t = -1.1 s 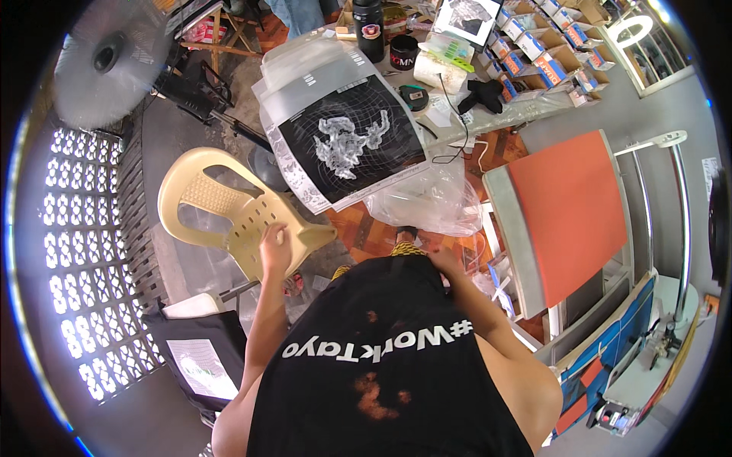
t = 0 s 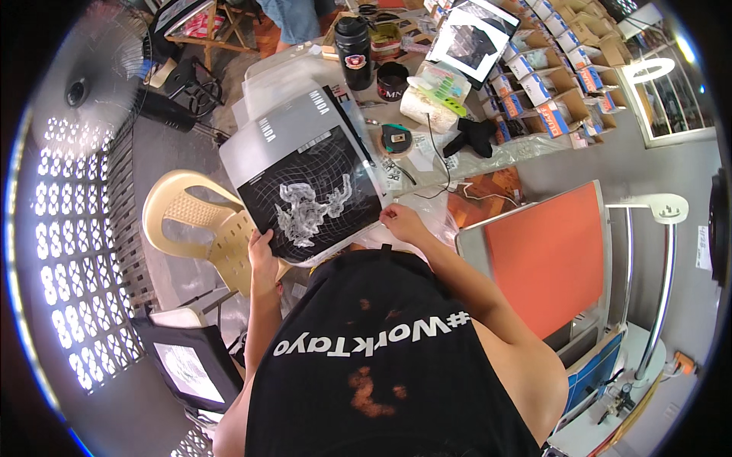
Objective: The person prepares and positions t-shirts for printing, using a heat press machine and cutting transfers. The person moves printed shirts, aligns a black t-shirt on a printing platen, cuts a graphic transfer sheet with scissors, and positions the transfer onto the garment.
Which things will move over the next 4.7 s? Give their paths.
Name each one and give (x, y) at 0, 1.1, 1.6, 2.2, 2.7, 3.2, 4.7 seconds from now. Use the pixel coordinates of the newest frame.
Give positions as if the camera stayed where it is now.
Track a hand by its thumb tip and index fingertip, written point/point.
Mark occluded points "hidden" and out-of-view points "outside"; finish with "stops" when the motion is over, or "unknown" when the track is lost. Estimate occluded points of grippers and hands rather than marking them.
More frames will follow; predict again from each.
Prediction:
black-and-white graphic transfer sheet: (302, 179) (303, 180) (302, 182) (291, 187) (282, 186) (306, 176) (332, 255)
black t-shirt: (344, 118) (344, 118) (344, 118) (335, 114) (335, 118) (416, 155) (437, 370)
left hand: (271, 231)/(271, 218) (272, 235)/(266, 215) (278, 246)/(276, 227) (267, 253)/(265, 233) (252, 248)/(254, 231) (277, 221)/(278, 206) (436, 339)/(436, 327)
right hand: (382, 218)/(385, 216) (379, 179)/(379, 180) (370, 166)/(371, 172) (361, 135)/(368, 145) (361, 126)/(367, 132) (478, 171)/(502, 189) (487, 373)/(488, 371)

